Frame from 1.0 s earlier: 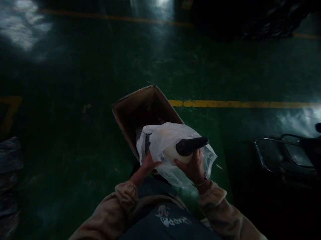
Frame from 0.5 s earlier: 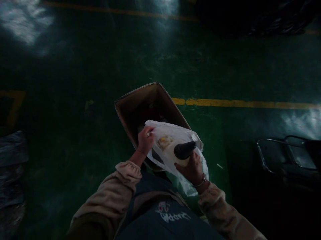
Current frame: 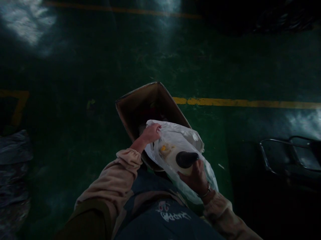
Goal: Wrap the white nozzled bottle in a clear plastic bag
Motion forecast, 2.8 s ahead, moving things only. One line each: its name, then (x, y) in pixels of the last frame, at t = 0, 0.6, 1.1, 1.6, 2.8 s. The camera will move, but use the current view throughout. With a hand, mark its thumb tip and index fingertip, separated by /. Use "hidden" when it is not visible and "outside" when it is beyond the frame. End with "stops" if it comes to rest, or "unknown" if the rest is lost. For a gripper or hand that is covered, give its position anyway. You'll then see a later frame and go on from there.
white bottle with black nozzle: (181, 159) (183, 161) (183, 164) (183, 165) (197, 166)
clear plastic bag: (177, 157) (178, 156) (184, 163) (184, 159) (182, 157)
left hand: (159, 135)/(162, 129) (162, 133)/(161, 132) (168, 144)/(170, 143) (170, 138)/(168, 138) unknown
right hand: (181, 170)/(191, 154) (183, 174)/(192, 157) (186, 177)/(192, 158) (188, 178)/(193, 158) (194, 180)/(209, 161)

